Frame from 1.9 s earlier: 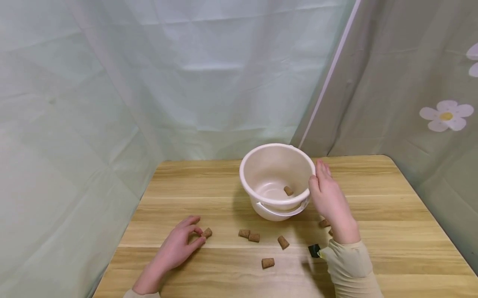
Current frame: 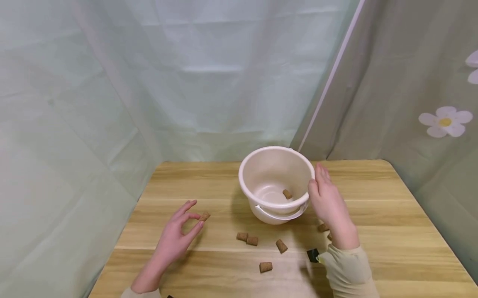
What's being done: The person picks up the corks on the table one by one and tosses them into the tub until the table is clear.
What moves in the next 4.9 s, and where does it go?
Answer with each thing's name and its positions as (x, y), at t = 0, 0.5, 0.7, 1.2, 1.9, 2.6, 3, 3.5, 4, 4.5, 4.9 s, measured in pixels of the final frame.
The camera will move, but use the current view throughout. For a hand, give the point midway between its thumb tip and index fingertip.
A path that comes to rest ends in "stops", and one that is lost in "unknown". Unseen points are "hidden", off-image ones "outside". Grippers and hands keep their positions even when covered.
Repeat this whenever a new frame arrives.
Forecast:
brown cork: (205, 217) (207, 214) (208, 211) (214, 205) (221, 204) (225, 199) (231, 194) (240, 185) (251, 182) (255, 181) (259, 177)
left hand: (194, 223) (196, 220) (198, 219) (203, 213) (210, 211) (215, 206) (222, 200) (229, 191) (241, 188) (244, 187) (248, 182)

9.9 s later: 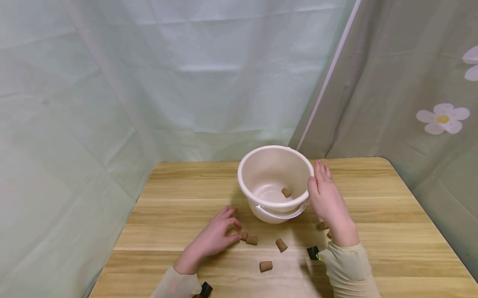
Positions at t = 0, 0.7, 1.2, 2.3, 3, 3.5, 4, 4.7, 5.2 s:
brown cork: (243, 236) (244, 236) (244, 237) (232, 219) (229, 210) (228, 205) (225, 196) (230, 189) (232, 186)
left hand: (232, 235) (233, 238) (232, 239) (223, 224) (219, 214) (217, 210) (216, 201) (221, 194) (223, 191)

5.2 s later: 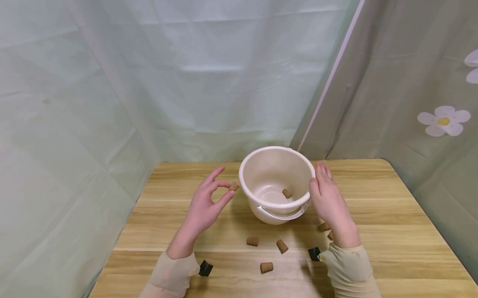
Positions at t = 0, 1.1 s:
brown cork: (234, 187) (246, 183)
left hand: (225, 192) (236, 188)

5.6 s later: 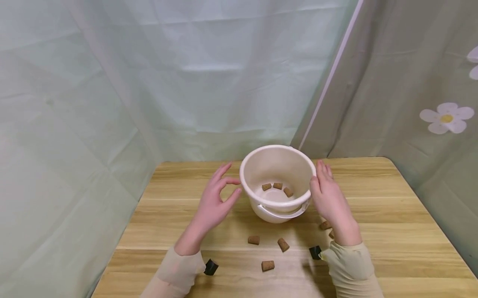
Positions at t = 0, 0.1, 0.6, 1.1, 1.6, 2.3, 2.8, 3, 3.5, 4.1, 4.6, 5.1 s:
left hand: (233, 189) (231, 190) (226, 200) (233, 213) (239, 222) (243, 230) (244, 238) (244, 240) (242, 243) (241, 243) (242, 242) (240, 235)

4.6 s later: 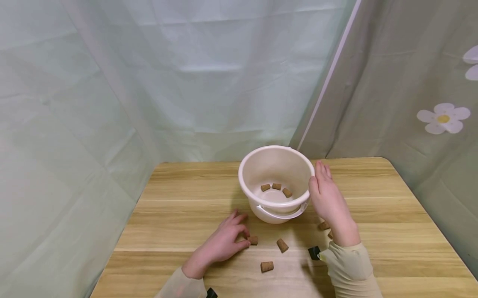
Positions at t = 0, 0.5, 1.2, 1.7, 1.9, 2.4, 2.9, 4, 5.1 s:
brown cork: (253, 240) (249, 234) (232, 209) (229, 203) (230, 199) (228, 188) (235, 183) (257, 182) (275, 192)
left hand: (241, 243) (239, 236) (222, 213) (218, 207) (219, 204) (217, 192) (224, 187) (246, 186) (250, 168)

